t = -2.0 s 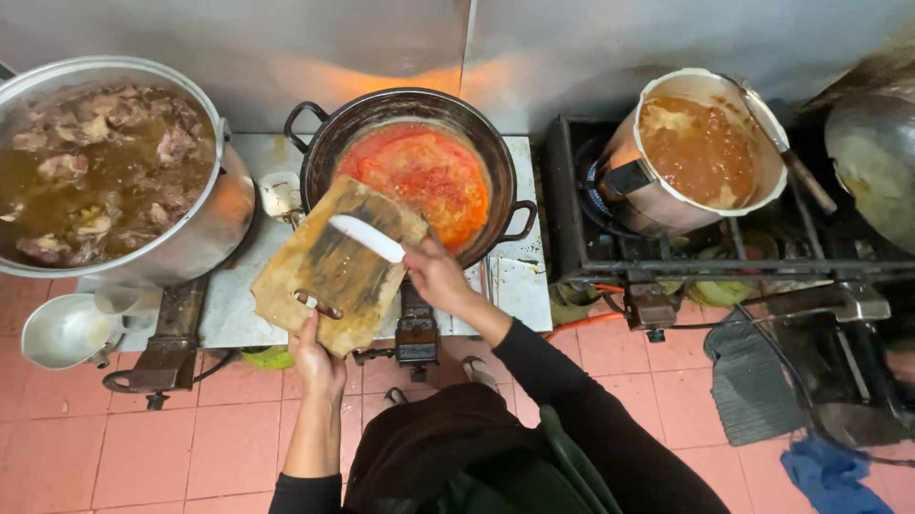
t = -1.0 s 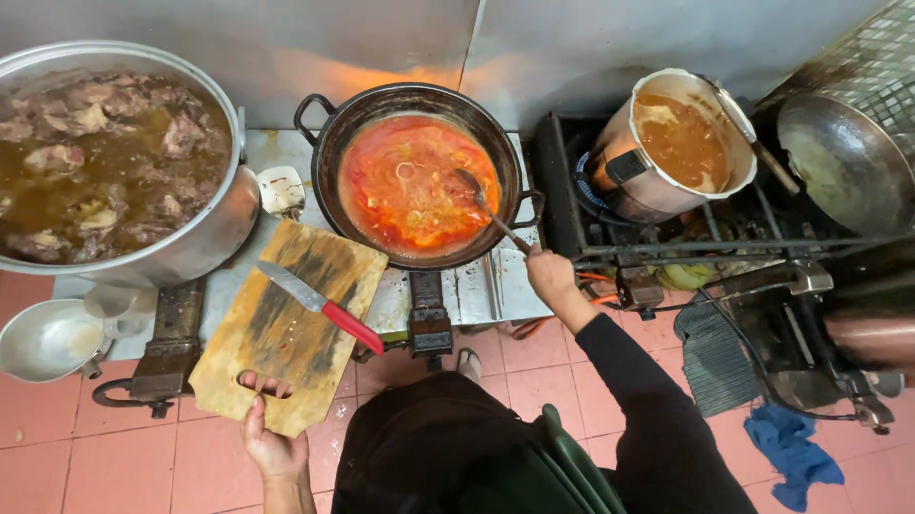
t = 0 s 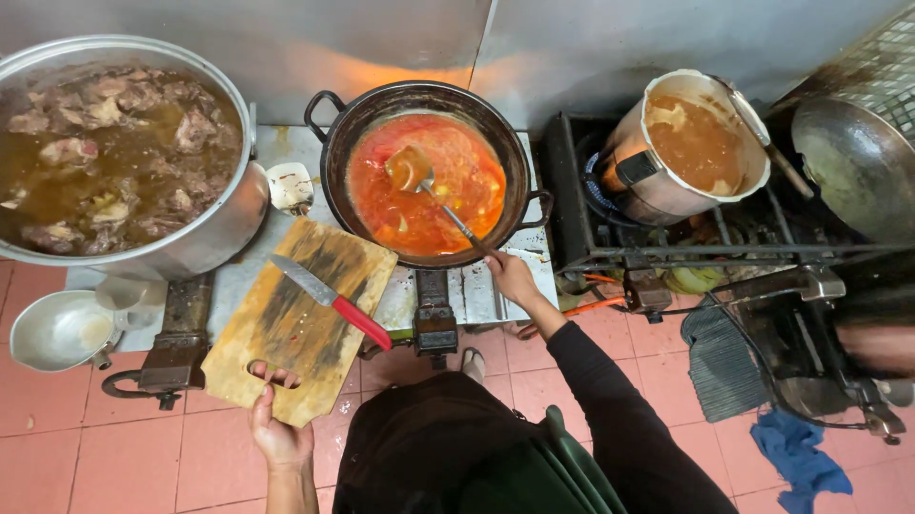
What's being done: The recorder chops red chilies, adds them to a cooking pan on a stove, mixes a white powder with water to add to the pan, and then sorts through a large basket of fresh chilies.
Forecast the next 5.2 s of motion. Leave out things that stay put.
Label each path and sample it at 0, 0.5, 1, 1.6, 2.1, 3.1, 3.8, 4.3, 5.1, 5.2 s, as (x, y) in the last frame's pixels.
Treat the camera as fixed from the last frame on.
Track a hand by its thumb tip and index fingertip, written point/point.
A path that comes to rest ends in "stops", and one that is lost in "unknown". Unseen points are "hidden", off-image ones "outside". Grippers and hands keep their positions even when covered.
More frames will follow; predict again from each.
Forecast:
wooden cutting board: (302, 320) (310, 313) (305, 320) (312, 320) (318, 312) (294, 337) (296, 351) (312, 396) (350, 427) (353, 427)
red-handled knife: (333, 298) (341, 294) (336, 299) (344, 299) (350, 295) (328, 314) (329, 329) (342, 365) (378, 397) (381, 395)
metal ladle with wooden handle: (446, 210) (497, 164) (437, 194) (443, 174) (531, 193) (431, 227) (488, 190) (431, 228) (485, 214) (493, 204)
left hand: (269, 387)/(262, 367) (276, 382)/(270, 359) (275, 389)/(266, 367) (279, 386)/(272, 365) (280, 382)/(274, 358) (263, 411)/(255, 390) (268, 431)/(258, 407) (297, 484)/(282, 462) outside/(322, 497) outside/(324, 493)
right hand: (486, 258)/(487, 255) (515, 217)/(525, 214) (455, 219)/(464, 216) (480, 215)/(487, 210) (566, 231)/(568, 214) (469, 269)/(476, 260) (504, 228)/(513, 225) (464, 248)/(471, 245) (547, 267)/(541, 246) (560, 268)/(556, 245)

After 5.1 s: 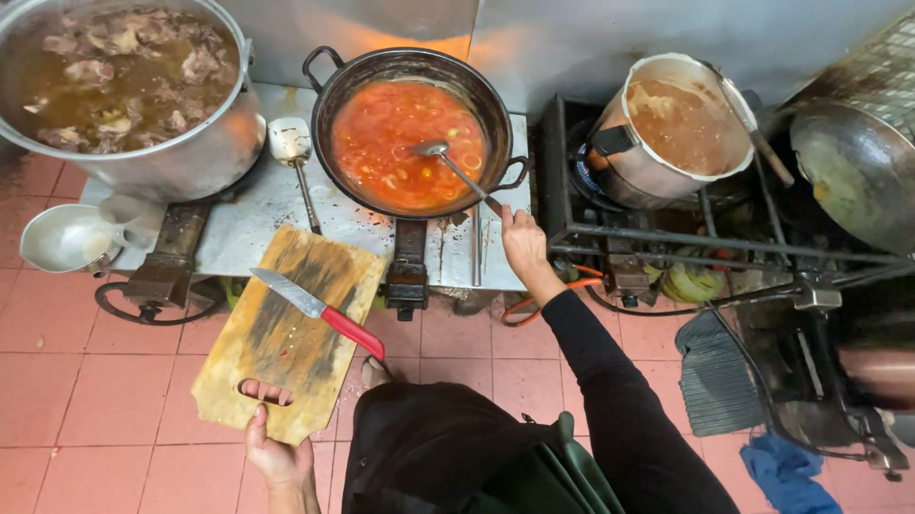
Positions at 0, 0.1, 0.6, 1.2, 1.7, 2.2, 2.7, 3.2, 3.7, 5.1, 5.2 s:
wooden cutting board: (290, 333) (293, 334) (289, 292) (291, 271) (285, 274) (285, 274) (271, 265) (260, 269) (267, 268) (597, 358) (639, 393)
red-handled knife: (322, 311) (326, 311) (322, 277) (326, 262) (321, 266) (320, 267) (303, 257) (297, 260) (305, 262) (622, 387) (662, 426)
metal ladle with wooden handle: (462, 174) (468, 163) (468, 182) (490, 196) (486, 198) (494, 190) (491, 205) (491, 205) (491, 205) hidden hidden
left hand: (262, 410)/(253, 390) (263, 407)/(257, 387) (238, 361)/(234, 337) (231, 322)/(238, 300) (224, 321)/(231, 301) (224, 320)/(229, 301) (209, 317)/(212, 298) (196, 318)/(196, 297) (204, 316)/(205, 294) (545, 339)/(558, 330) (593, 368)/(605, 361)
right hand: (512, 227)/(508, 205) (522, 226)/(519, 202) (491, 224)/(505, 234) (467, 243)/(476, 252) (462, 248)/(467, 256) (470, 224)/(457, 230) (464, 264)/(460, 272) (398, 332)/(397, 335) (403, 330)/(402, 336) (671, 464)/(643, 444) outside/(693, 491)

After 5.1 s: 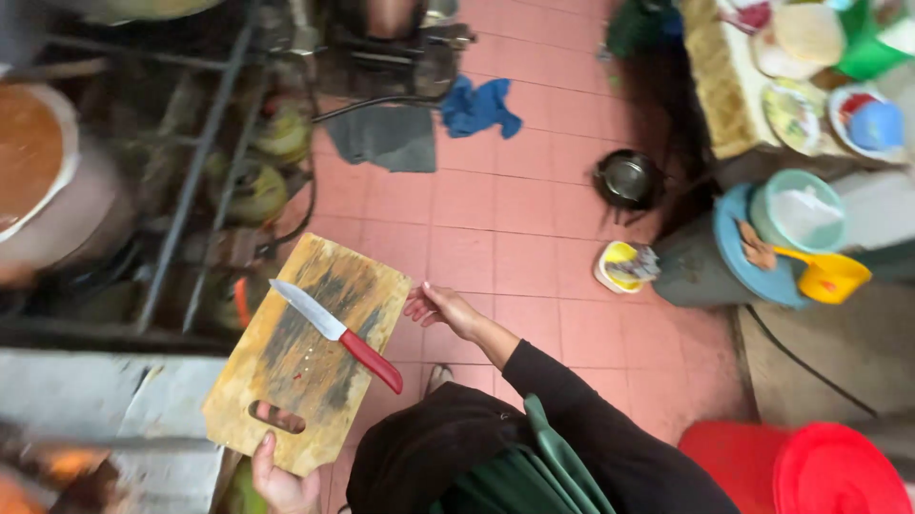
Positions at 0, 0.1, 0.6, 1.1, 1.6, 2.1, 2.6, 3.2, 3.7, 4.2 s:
wooden cutting board: (307, 353) (353, 306) (470, 160) (546, 66) outside outside outside outside outside outside
red-handled knife: (340, 333) (384, 294) (494, 165) (565, 78) outside outside outside outside outside outside
small metal spoon: hidden hidden hidden hidden hidden hidden (812, 34) (815, 35) outside outside
left hand: (266, 437)/(262, 409) (312, 372)/(310, 348) (424, 165)/(427, 153) (503, 40)/(512, 44) outside outside outside outside outside outside
right hand: (424, 282)/(408, 298) (471, 247)/(449, 264) (562, 142)/(541, 150) (625, 67)/(609, 71) outside outside (793, 20)/(784, 27) (797, 35)/(789, 40) outside outside

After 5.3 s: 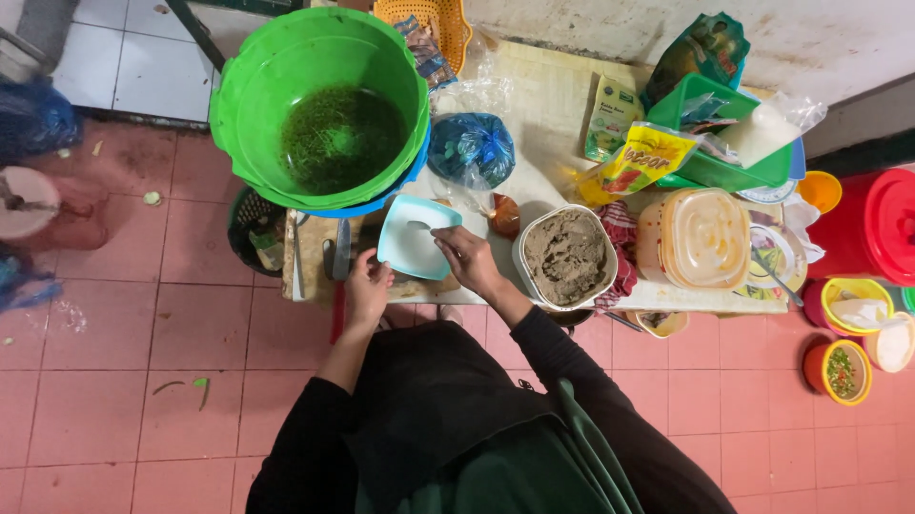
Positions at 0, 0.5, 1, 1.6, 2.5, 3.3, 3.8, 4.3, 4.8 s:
small metal spoon: (427, 230) (455, 227) (455, 242) (439, 249) (427, 267) (443, 225) (438, 256) (425, 246) (424, 238)
right hand: (439, 243)/(435, 233) (465, 230)/(463, 227) (471, 238)/(465, 237) (451, 250)/(449, 246) (439, 265)/(442, 264) (457, 244)/(459, 243) (465, 274)/(459, 268) (442, 262)/(442, 257) (443, 254)/(442, 253)

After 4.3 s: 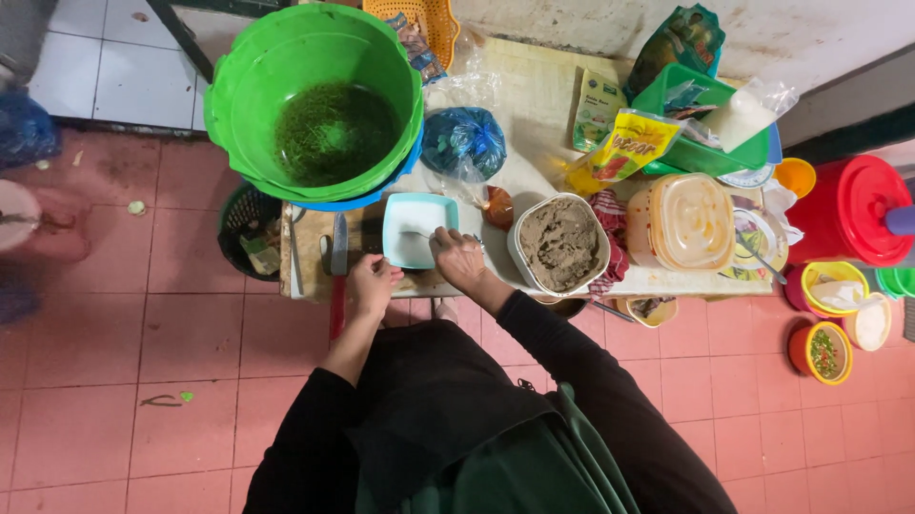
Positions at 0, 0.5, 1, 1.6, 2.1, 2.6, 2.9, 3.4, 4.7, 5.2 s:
light blue square bowl: (419, 231) (419, 229) (417, 231) (417, 231) (412, 233) (470, 282) (554, 334) (666, 428) (862, 493) outside
small metal spoon: (420, 234) (419, 226) (433, 217) (451, 247) (448, 249) (513, 298) (592, 362) (728, 460) outside outside
left hand: (388, 258)/(389, 256) (386, 258)/(389, 257) (387, 259)/(388, 258) (391, 235)/(381, 228) (381, 240)/(379, 242) (442, 277)/(427, 255) (529, 331)/(526, 298) (650, 420)/(649, 388) (864, 469)/(860, 456) outside
right hand: (438, 250)/(437, 245) (439, 242)/(437, 241) (450, 241)/(450, 235) (466, 248)/(462, 233) (448, 242)/(453, 229) (510, 284)/(496, 272) (591, 349)/(597, 329) (718, 486)/(728, 488) (900, 506)/outside outside

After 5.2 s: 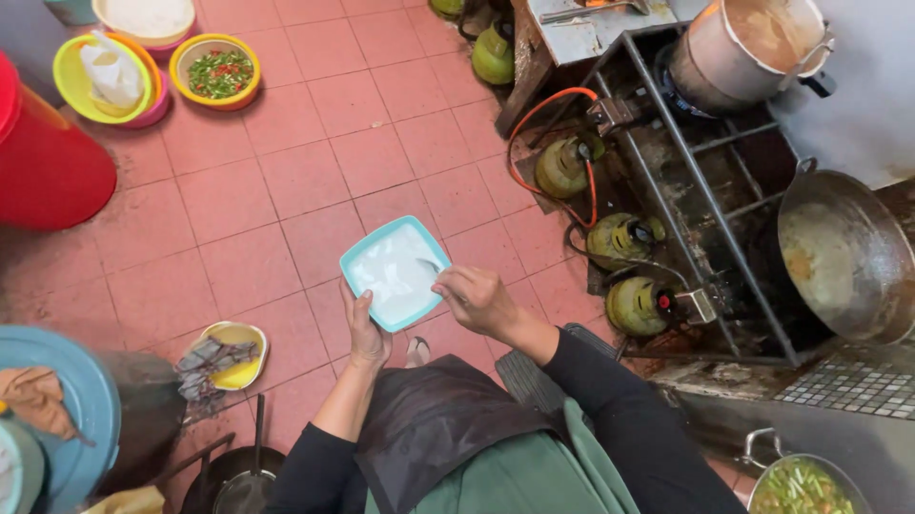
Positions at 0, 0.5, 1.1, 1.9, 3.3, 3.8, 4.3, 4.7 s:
light blue square bowl: (396, 273) (441, 177) (465, 102) (491, 101) (507, 121) (521, 150) (547, 190) (553, 199)
small metal spoon: (433, 268) (486, 179) (490, 134) (519, 76) (516, 111) (556, 137) (561, 200) (554, 171)
left hand: (368, 291)/(354, 263) (412, 179)/(407, 161) (438, 90)/(440, 79) (465, 85)/(472, 81) (483, 100)/(495, 98) (501, 128)/(516, 126) (528, 163)/(541, 162) (530, 176)/(540, 172)
right hand: (437, 286)/(441, 282) (500, 178)/(498, 182) (495, 126)/(487, 132) (522, 93)/(524, 91) (511, 131)/(515, 124) (533, 150)/(539, 145) (559, 215)/(561, 212) (553, 194)/(557, 188)

